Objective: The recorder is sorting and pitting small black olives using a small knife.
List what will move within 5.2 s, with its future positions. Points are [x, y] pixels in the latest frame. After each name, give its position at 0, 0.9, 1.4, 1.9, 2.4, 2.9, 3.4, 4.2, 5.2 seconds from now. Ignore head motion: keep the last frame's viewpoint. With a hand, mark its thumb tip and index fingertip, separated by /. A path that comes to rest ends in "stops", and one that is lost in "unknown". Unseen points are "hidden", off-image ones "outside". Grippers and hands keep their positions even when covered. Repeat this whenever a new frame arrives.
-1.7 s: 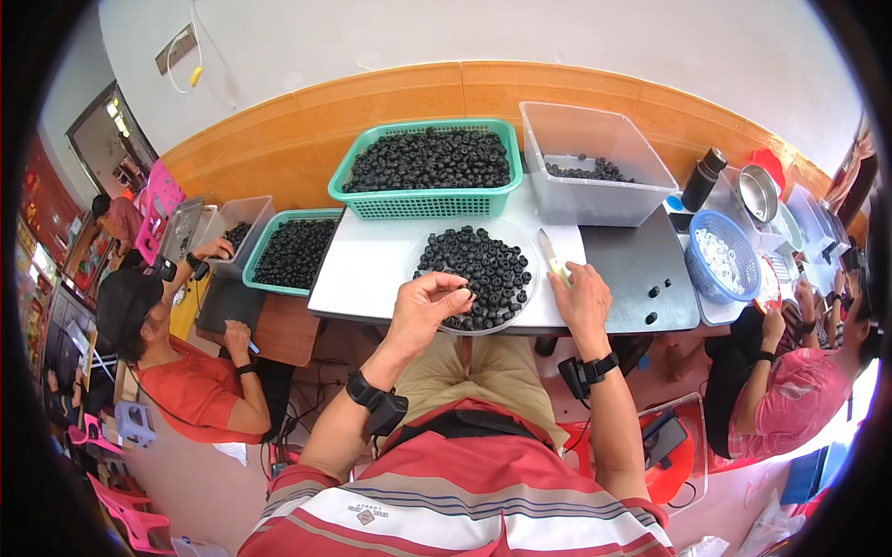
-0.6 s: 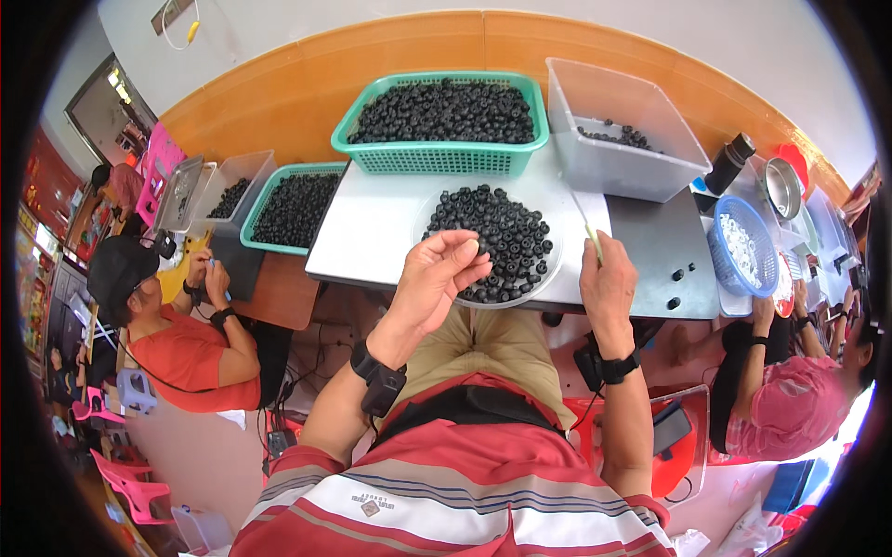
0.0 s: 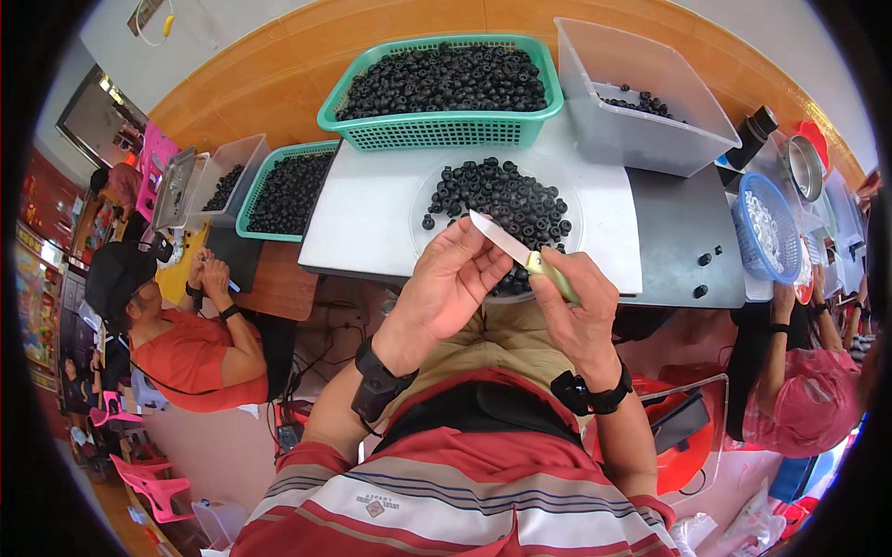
small knife with pale green handle: [531, 259] [546, 275] [549, 269] [553, 279] [592, 247] [615, 236] [618, 241] [628, 234] [633, 234]
small black olive: [496, 236] [507, 241] [512, 243] [516, 244] [522, 255] [486, 137] [478, 84] hidden hidden
left hand: [468, 225]/[487, 223] [485, 241]/[501, 233] [489, 246]/[506, 238] [497, 244]/[509, 234] [503, 249]/[517, 247] [482, 144]/[478, 137] [475, 92]/[473, 81] [563, 231]/[563, 218] [550, 226]/[559, 214]
right hand: [536, 278]/[548, 252] [552, 293]/[564, 264] [556, 285]/[569, 260] [556, 296]/[567, 266] [595, 264]/[605, 243] [617, 250]/[621, 236] [618, 253]/[621, 240] [631, 249]/[628, 237] [633, 249]/[630, 237]

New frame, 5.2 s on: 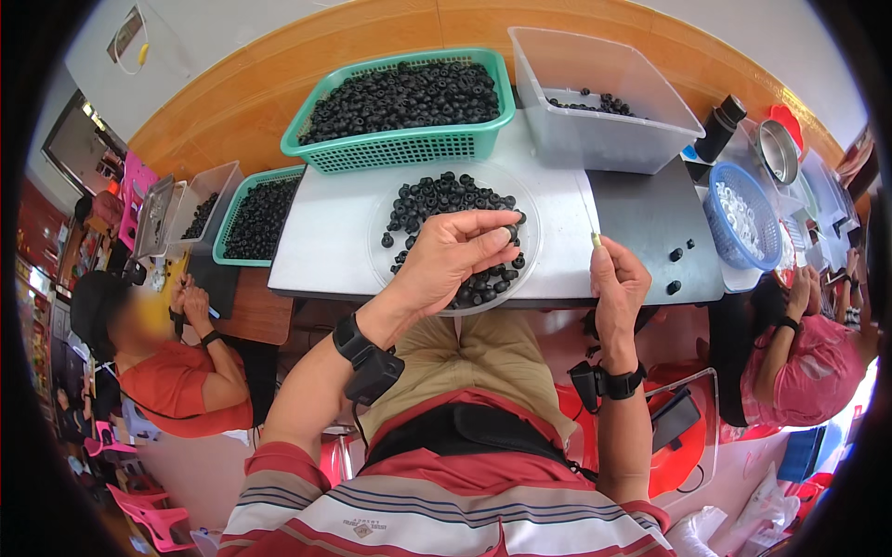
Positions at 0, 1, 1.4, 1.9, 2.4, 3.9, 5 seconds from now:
small knife with pale green handle: [595, 237] [538, 269] [563, 252] [546, 276] [556, 270] [581, 246] [580, 245]
small black olive: [513, 230] [513, 241] [522, 273] [510, 261] [515, 267] hidden hidden
left hand: [503, 235]/[514, 222] [494, 241]/[504, 235] [503, 260]/[515, 254] [497, 253]/[508, 249] [495, 261]/[509, 254] [487, 226]/[489, 212] [490, 240]/[491, 229]
right hand: [596, 251]/[593, 240] [542, 291]/[546, 267] [563, 272]/[566, 255] [549, 298]/[557, 271] [559, 291]/[563, 269] [583, 261]/[584, 246] [585, 261]/[584, 245]

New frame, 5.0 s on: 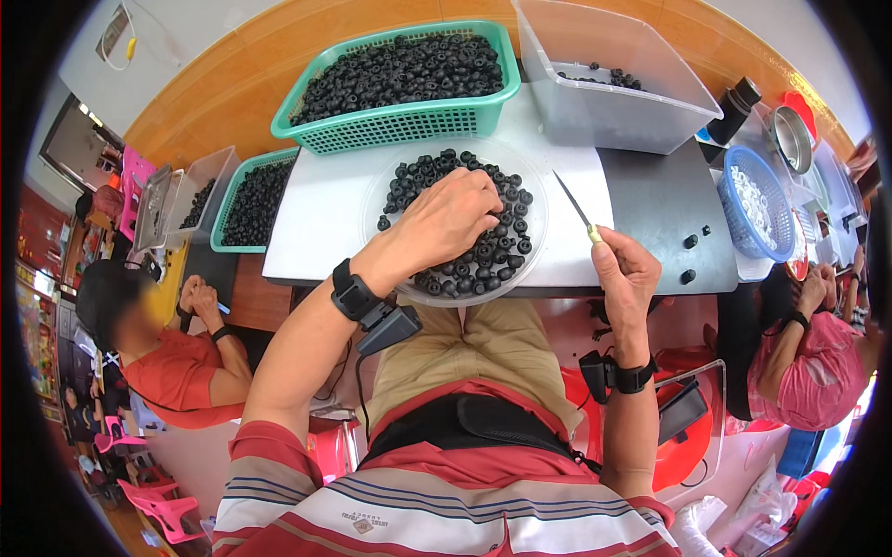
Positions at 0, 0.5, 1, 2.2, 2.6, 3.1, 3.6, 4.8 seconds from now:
small knife with pale green handle: [591, 230] [592, 231] [590, 231] [533, 257] [555, 236] [572, 233] [581, 220] [585, 224]
small black olive: hidden [500, 207] [500, 207] [502, 221] [504, 238] [503, 235] hidden hidden
left hand: [493, 223]/[495, 211] [496, 214]/[497, 201] [492, 214]/[499, 203] [479, 218]/[496, 211] [486, 232]/[504, 227] [486, 226]/[502, 223] [467, 178]/[472, 173] [501, 236]/[499, 227]
right hand: [596, 247]/[595, 229] [596, 246]/[596, 231] [594, 246]/[593, 230] [534, 278]/[549, 248] [554, 263]/[566, 238] [574, 252]/[578, 234] [584, 237]/[584, 222] [590, 241]/[588, 224]

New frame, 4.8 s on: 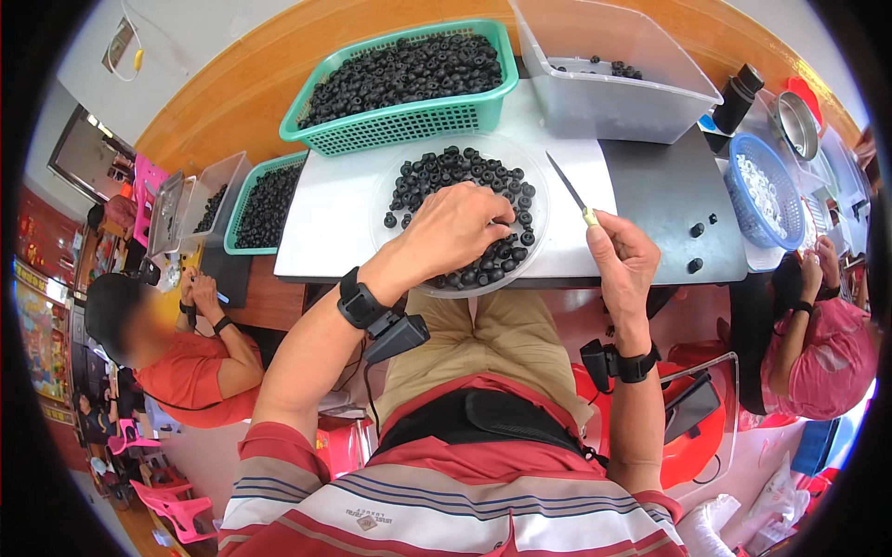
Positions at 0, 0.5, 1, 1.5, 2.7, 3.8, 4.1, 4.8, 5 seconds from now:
small knife with pale green handle: [587, 213] [587, 214] [581, 217] [551, 238] [549, 252] [586, 219] [585, 216] stops
left hand: [504, 228]/[503, 219] [504, 215]/[511, 207] [503, 211]/[509, 195] [501, 210]/[512, 201] [493, 225]/[507, 219] [482, 83]/[479, 72] [475, 153]/[473, 138] [514, 184]/[514, 171] [516, 183]/[514, 169]
right hand: [592, 230]/[591, 214] [591, 229]/[590, 213] [584, 233]/[584, 220] [556, 257]/[562, 236] [554, 272]/[560, 246] [590, 233]/[589, 221] stops

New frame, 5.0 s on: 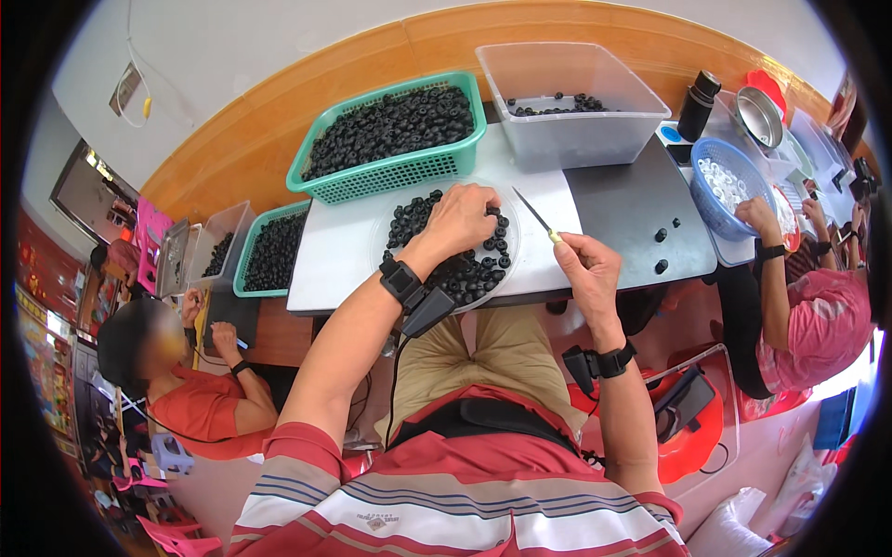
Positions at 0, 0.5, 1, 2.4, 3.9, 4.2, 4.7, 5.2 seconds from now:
small black olive: [492, 210] [495, 209] [487, 216] [487, 252] hidden hidden hidden hidden
left hand: [493, 218]/[491, 205] [496, 216]/[495, 202] [480, 221]/[485, 209] [471, 242]/[485, 237] [420, 145]/[415, 132] [417, 189]/[416, 176] [391, 236]/[391, 223] [379, 251]/[390, 230]

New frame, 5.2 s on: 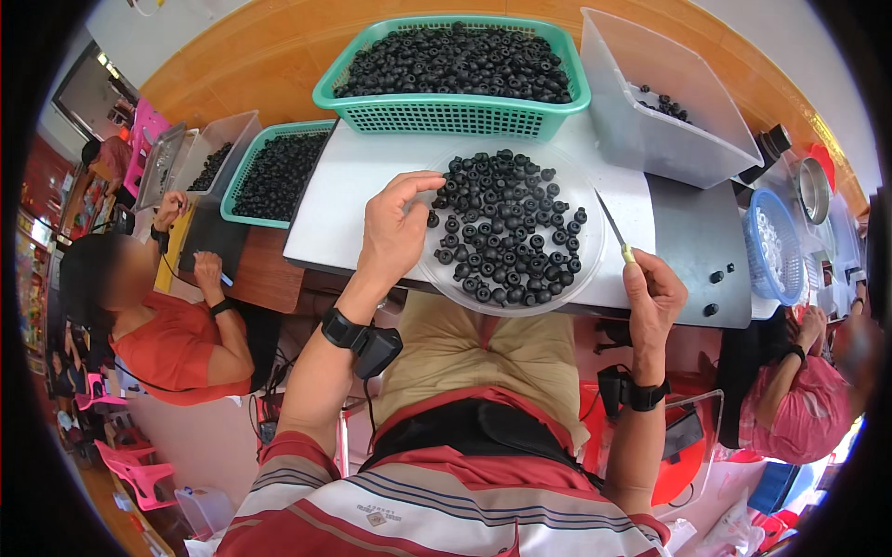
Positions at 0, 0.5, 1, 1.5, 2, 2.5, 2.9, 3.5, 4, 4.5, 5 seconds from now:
clear round plate of black olives: [509, 228] [509, 228] [509, 228] [509, 228] [509, 228] [488, 221] [490, 199] [492, 206] [493, 214] stops
left hand: [420, 207]/[440, 184] [407, 195]/[417, 179] [400, 193]/[407, 181] [403, 191]/[414, 180] [402, 190]/[407, 182] [469, 304]/[452, 288] [484, 273]/[460, 255] [480, 283]/[462, 268] [519, 269]/[520, 236] [532, 240]/[539, 222] [539, 245]/[540, 228]

